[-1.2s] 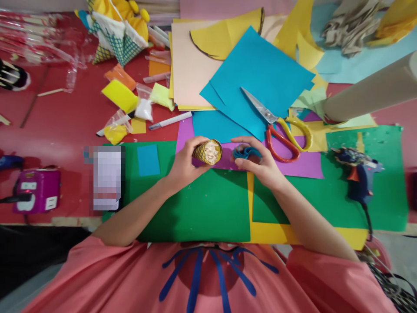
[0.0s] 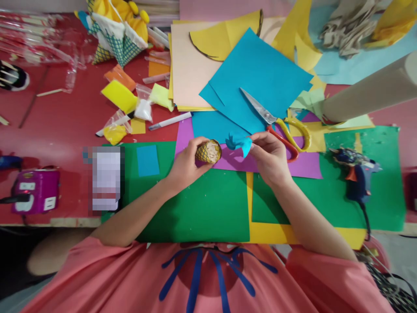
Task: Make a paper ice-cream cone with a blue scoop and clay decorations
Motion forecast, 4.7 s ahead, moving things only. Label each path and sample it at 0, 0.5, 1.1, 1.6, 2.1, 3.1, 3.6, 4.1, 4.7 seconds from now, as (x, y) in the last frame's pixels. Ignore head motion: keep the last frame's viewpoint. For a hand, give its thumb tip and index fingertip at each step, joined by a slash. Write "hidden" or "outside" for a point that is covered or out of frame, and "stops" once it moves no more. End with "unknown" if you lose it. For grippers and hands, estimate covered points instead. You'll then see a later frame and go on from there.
yellow crosshatched paper cone: (208, 152) (208, 154) (208, 155) (208, 157) (208, 157) (212, 163) (213, 162) (211, 160) (209, 156)
blue folded paper swirl scoop: (239, 143) (229, 152) (225, 156) (225, 157) (224, 156) (225, 156) (226, 156) (227, 154) (225, 150)
left hand: (213, 161)/(206, 142) (210, 162)/(208, 143) (208, 162)/(208, 143) (210, 164)/(210, 145) (211, 165)/(211, 146) (222, 172)/(218, 153) (216, 170)/(214, 151) (215, 166)/(212, 147) (211, 164)/(208, 144)
right hand: (248, 145)/(250, 140) (240, 152)/(242, 148) (237, 155)/(235, 154) (237, 155)/(235, 155) (237, 156)/(233, 154) (234, 161)/(225, 160) (226, 154)/(232, 154) (233, 150)/(238, 154) (231, 150)/(231, 156)

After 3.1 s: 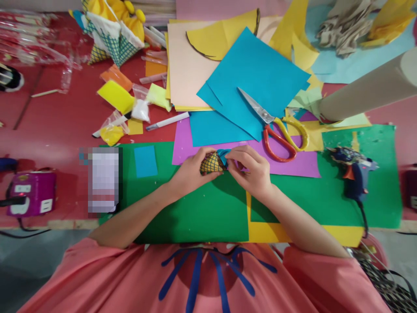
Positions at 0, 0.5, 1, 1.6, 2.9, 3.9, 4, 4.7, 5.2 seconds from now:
yellow crosshatched paper cone: (210, 163) (211, 163) (209, 160) (207, 156) (208, 157) (207, 156) (206, 155) (209, 155) (211, 158)
left hand: (220, 172)/(216, 153) (214, 170)/(212, 151) (213, 167)/(210, 147) (209, 164)/(206, 145) (208, 164)/(209, 147) (210, 163)/(206, 145) (211, 162)/(206, 143) (212, 163)/(209, 139) (219, 166)/(211, 145)
right hand: (232, 161)/(222, 160) (224, 154)/(230, 154) (231, 150)/(236, 154) (228, 150)/(229, 156) (220, 156)/(220, 164) (215, 165)/(217, 162) (220, 160)/(222, 159) (222, 156)/(221, 158) (226, 154)/(224, 157)

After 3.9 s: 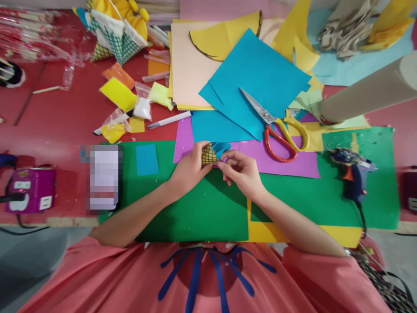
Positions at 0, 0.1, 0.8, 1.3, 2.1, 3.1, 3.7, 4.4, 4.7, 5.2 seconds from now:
left hand: (211, 162)/(208, 144) (212, 161)/(207, 142) (213, 162)/(210, 139) (221, 166)/(212, 145) (219, 165)/(211, 145) (220, 163)/(215, 148) (221, 164)/(213, 143) (218, 159)/(209, 139) (219, 162)/(212, 142) (221, 163)/(214, 145)
right hand: (217, 163)/(219, 161) (222, 159)/(223, 158) (224, 155)/(223, 157) (228, 153)/(226, 156) (224, 156)/(224, 160) (223, 155)/(224, 162) (218, 163)/(226, 164) (234, 154)/(238, 156) (228, 154)/(226, 153) (227, 154)/(226, 156)

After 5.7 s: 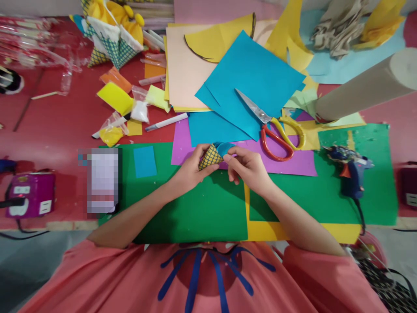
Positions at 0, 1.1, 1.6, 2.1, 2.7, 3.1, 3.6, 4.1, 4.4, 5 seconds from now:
left hand: (219, 164)/(213, 151) (210, 160)/(203, 142) (206, 160)/(207, 142) (206, 161)/(208, 143) (214, 164)/(210, 145) (213, 164)/(209, 145) (212, 164)/(209, 145) (209, 165)/(209, 145) (208, 165)/(208, 145) (218, 161)/(213, 152)
right hand: (222, 158)/(223, 162) (234, 148)/(230, 153) (222, 156)/(228, 157) (221, 154)/(224, 155) (223, 153)/(224, 155) (223, 153)/(223, 157) (221, 154)/(220, 160) (221, 157)/(222, 161) (214, 164)/(222, 161) (231, 152)/(234, 153)

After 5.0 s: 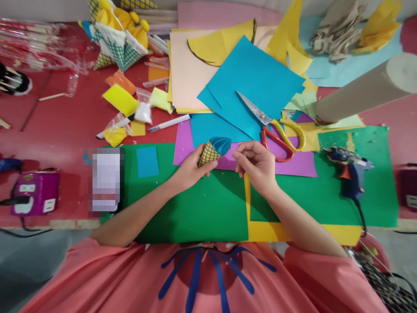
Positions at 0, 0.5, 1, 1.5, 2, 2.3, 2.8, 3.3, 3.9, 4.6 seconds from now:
yellow crosshatched paper cone: (208, 154) (211, 156) (216, 160) (216, 160) (215, 159) (214, 157) (214, 158) (216, 160) stops
left hand: (219, 161)/(215, 152) (215, 151)/(219, 156) (219, 158)/(223, 155) (217, 156)/(221, 158) (218, 156)/(221, 156) (224, 163)/(220, 156) (215, 152)/(222, 156) (219, 159)/(222, 158) stops
right hand: (232, 152)/(235, 153) (244, 140)/(244, 147) (232, 152)/(230, 153) (230, 153)/(229, 157) (223, 160)/(227, 159) (221, 161)/(227, 162) (245, 145)/(238, 147) (233, 151)/(235, 149) (229, 155)/(228, 156) (228, 158)/(228, 157)

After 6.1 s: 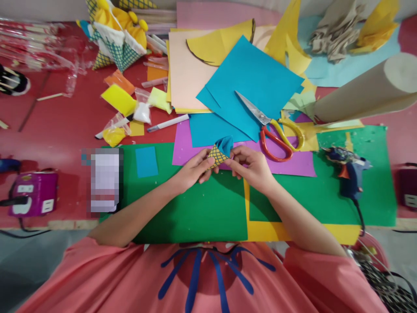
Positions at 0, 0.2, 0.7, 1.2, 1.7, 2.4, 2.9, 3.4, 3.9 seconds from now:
left hand: (218, 157)/(218, 158) (214, 153)/(218, 155) (216, 155)/(219, 155) (222, 161)/(216, 152) (221, 159)/(214, 152) (218, 156)/(213, 155) (214, 151)/(220, 157) (218, 158)/(220, 159) (224, 164)/(218, 160)
right hand: (222, 161)/(227, 161) (224, 161)/(229, 153) (248, 144)/(239, 150) (229, 156)/(226, 158) (227, 157)/(225, 158) (228, 161)/(226, 153) (248, 141)/(240, 153) (229, 155)/(226, 159) (220, 164)/(222, 162)

